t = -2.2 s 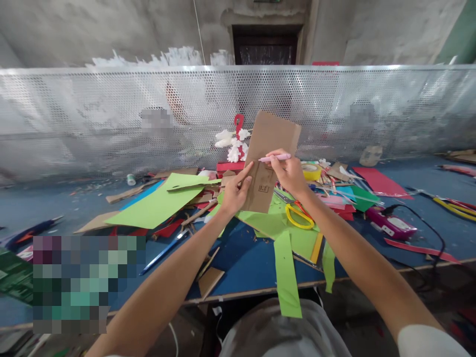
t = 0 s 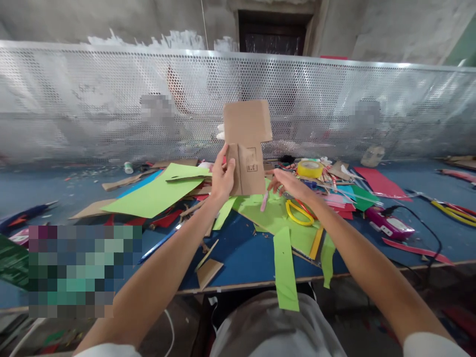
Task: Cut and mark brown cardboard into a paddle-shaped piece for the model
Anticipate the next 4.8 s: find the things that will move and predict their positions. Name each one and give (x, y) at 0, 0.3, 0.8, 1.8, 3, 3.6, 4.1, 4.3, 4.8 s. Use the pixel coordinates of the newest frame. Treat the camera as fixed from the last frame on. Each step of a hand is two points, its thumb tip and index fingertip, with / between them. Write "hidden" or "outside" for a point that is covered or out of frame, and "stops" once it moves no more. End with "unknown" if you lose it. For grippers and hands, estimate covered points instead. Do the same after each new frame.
large brown printed cardboard piece: (248, 145) (266, 162) (280, 150) (269, 147) (204, 123) (212, 120) (214, 119) (215, 121) (216, 124)
scissors with yellow and red handles: (297, 209) (297, 209) (297, 209) (297, 209) (290, 190) (274, 190) stops
narrow brown cardboard strip: (234, 171) (247, 182) (241, 206) stops
left hand: (234, 158)/(227, 143) (249, 169)/(243, 152) (248, 189)/(251, 178) (263, 183)/(262, 182) (232, 155)/(229, 155) (237, 158)/(234, 156) stops
right hand: (269, 176)/(263, 179) (271, 177)/(272, 175) (285, 167)/(288, 167) (280, 166)/(279, 165) (282, 197)/(282, 189) (267, 192)/(266, 192) (266, 193)/(266, 193) (266, 191)/(266, 193) (261, 193)/(265, 194)

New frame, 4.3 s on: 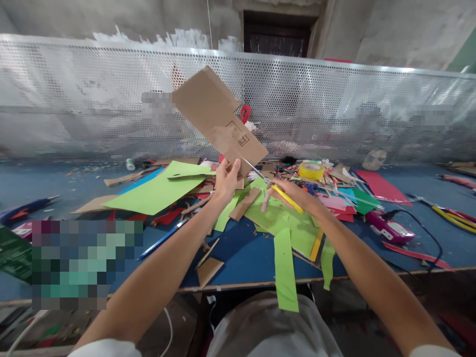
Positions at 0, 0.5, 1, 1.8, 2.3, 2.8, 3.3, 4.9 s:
large brown printed cardboard piece: (219, 120) (220, 123) (221, 116) (223, 120) (223, 118) (220, 123) (224, 124) (231, 127)
left hand: (241, 158)/(238, 155) (241, 158)/(238, 157) (243, 159)/(241, 158) (243, 160)/(241, 158) (245, 161)/(243, 161) (238, 156)/(237, 160) (244, 161)/(244, 162) (247, 161)/(246, 163)

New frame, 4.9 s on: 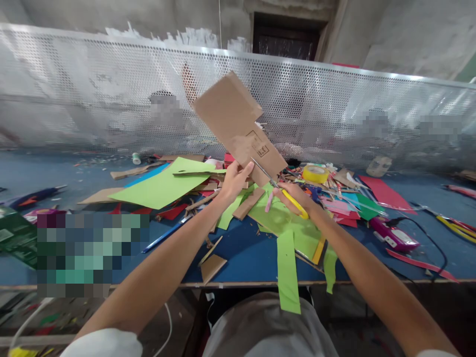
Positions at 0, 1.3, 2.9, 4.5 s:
left hand: (254, 160)/(252, 162) (254, 164)/(252, 168) (254, 164)/(249, 169) (256, 164)/(251, 174)

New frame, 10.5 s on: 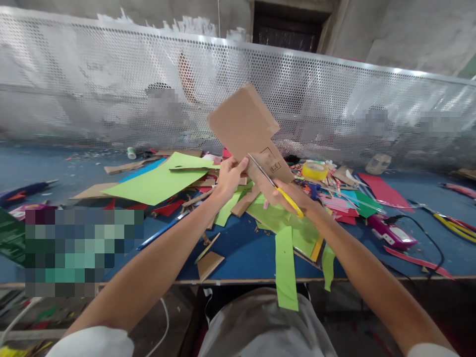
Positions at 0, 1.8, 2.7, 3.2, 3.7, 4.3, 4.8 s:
large brown printed cardboard piece: (249, 138) (231, 128) (253, 153) (230, 138) (235, 140) stops
scissors with yellow and red handles: (280, 190) (306, 190) (318, 168) (300, 173) (283, 187) stops
left hand: (252, 158)/(249, 163) (233, 145)/(229, 155) (258, 166)/(259, 173) (242, 150)/(245, 162) (247, 153)/(254, 163) stops
right hand: (269, 190)/(269, 191) (292, 184)/(294, 178) (303, 155)/(314, 162) (290, 169)/(290, 172) (267, 184)/(276, 186) (265, 184)/(274, 191) unknown

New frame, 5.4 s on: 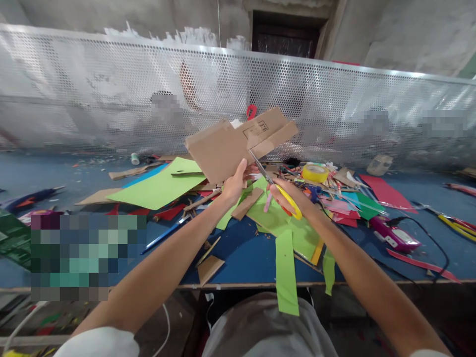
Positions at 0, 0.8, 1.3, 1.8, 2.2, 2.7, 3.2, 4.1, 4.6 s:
large brown printed cardboard piece: (237, 146) (238, 145) (239, 143) (218, 142) (238, 144) (258, 163) (274, 191) (289, 197) (284, 199)
scissors with yellow and red handles: (278, 190) (279, 192) (275, 194) (291, 193) (310, 209) (308, 219) stops
narrow brown cardboard strip: (248, 204) (248, 204) (248, 204) (248, 204) (248, 204) (248, 204) (248, 204) (244, 208) (256, 191)
left hand: (246, 157)/(254, 167) (246, 160)/(256, 170) (246, 158)/(256, 168) (232, 154)/(236, 163) (234, 157)/(230, 160) (240, 160)/(235, 159) (259, 178)/(255, 172) (255, 202)/(256, 196) (259, 184)/(257, 176)
right hand: (265, 186)/(272, 195) (265, 182)/(275, 195) (265, 183)/(275, 196) (273, 192)/(279, 197) (298, 210)/(301, 208) unknown

